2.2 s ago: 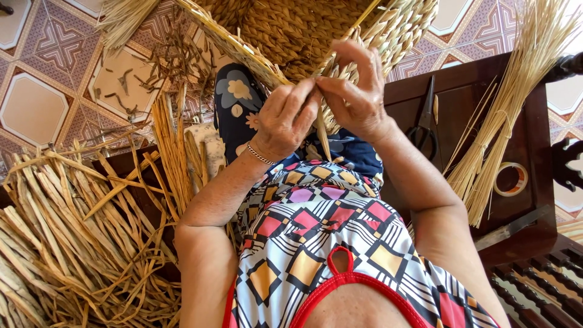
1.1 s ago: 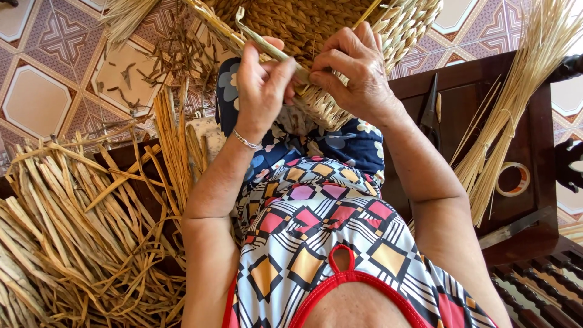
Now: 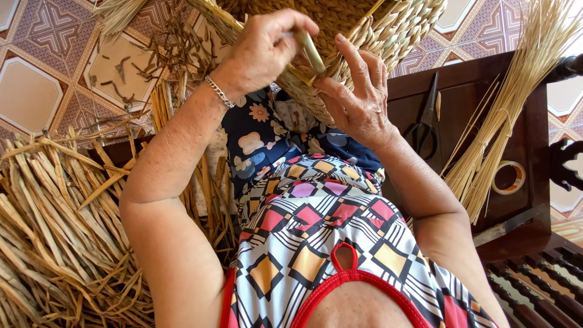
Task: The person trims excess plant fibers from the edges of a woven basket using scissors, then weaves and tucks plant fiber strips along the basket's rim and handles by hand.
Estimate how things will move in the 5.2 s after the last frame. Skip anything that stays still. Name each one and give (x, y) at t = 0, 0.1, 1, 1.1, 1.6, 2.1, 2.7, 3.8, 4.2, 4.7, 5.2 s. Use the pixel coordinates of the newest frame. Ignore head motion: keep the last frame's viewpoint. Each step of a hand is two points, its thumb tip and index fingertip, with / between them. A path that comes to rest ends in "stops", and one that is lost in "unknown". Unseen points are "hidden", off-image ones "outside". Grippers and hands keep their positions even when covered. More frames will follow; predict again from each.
pale green plant fiber strip: (312, 53) (311, 57) (313, 62) (314, 63) (322, 104) (310, 94) (266, 59) (306, 70) (309, 65) (315, 64) (312, 73)
left hand: (302, 41)/(314, 34) (306, 56)/(317, 46) (312, 72)/(322, 52) (311, 71)/(316, 55) (313, 110)/(321, 70) (316, 108)/(313, 92) (292, 58)/(266, 23) (294, 66)/(306, 60) (305, 63)/(314, 59) (302, 65)/(310, 65) (305, 78)/(318, 75)
right hand: (324, 91)/(320, 81) (323, 90)/(321, 80) (320, 86)/(330, 79) (322, 85)/(331, 83) (337, 138)/(345, 142) (326, 70)/(315, 58) (310, 71)/(314, 68) (313, 96)/(321, 73) (315, 96)/(325, 74) (314, 94)/(328, 75) (319, 87)/(332, 78)

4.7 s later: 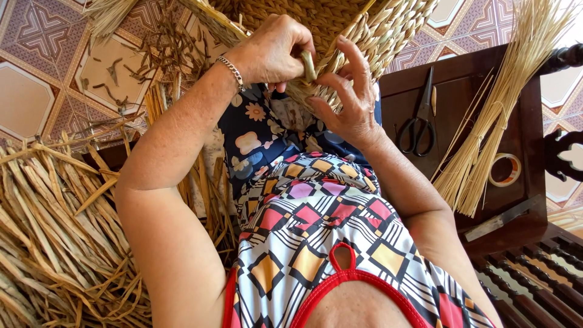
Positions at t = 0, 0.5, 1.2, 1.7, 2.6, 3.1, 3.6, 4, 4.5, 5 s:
woven rectangular basket: (312, 26) (311, 28) (308, 28) (308, 29) (318, 16) outside outside outside outside (283, 16)
pale green plant fiber strip: (308, 66) (306, 76) (322, 100) (314, 93) (291, 59) (349, 5) outside outside outside outside
left hand: (295, 67)/(303, 67) (298, 80)/(311, 78) (317, 78)/(314, 76) (312, 84)/(311, 61) (290, 63)/(283, 32) (346, 3)/outside outside outside outside outside
right hand: (307, 97)/(321, 78) (313, 89)/(326, 81) (335, 131)/(341, 132) (310, 114)/(323, 128) (322, 121)/(368, 72) (377, 73)/(415, 41) (415, 12)/outside (392, 4)/outside (424, 13)/outside outside

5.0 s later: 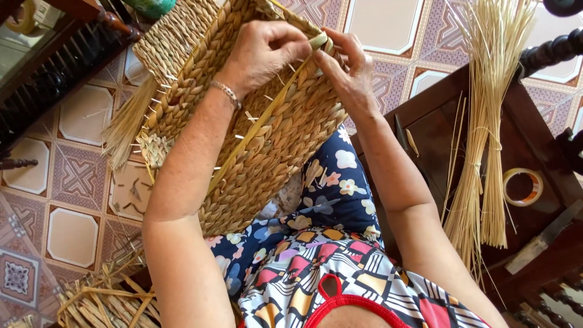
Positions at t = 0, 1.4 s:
pale green plant fiber strip: (316, 41) (313, 27)
left hand: (305, 45)/(304, 40) (312, 34)/(316, 24)

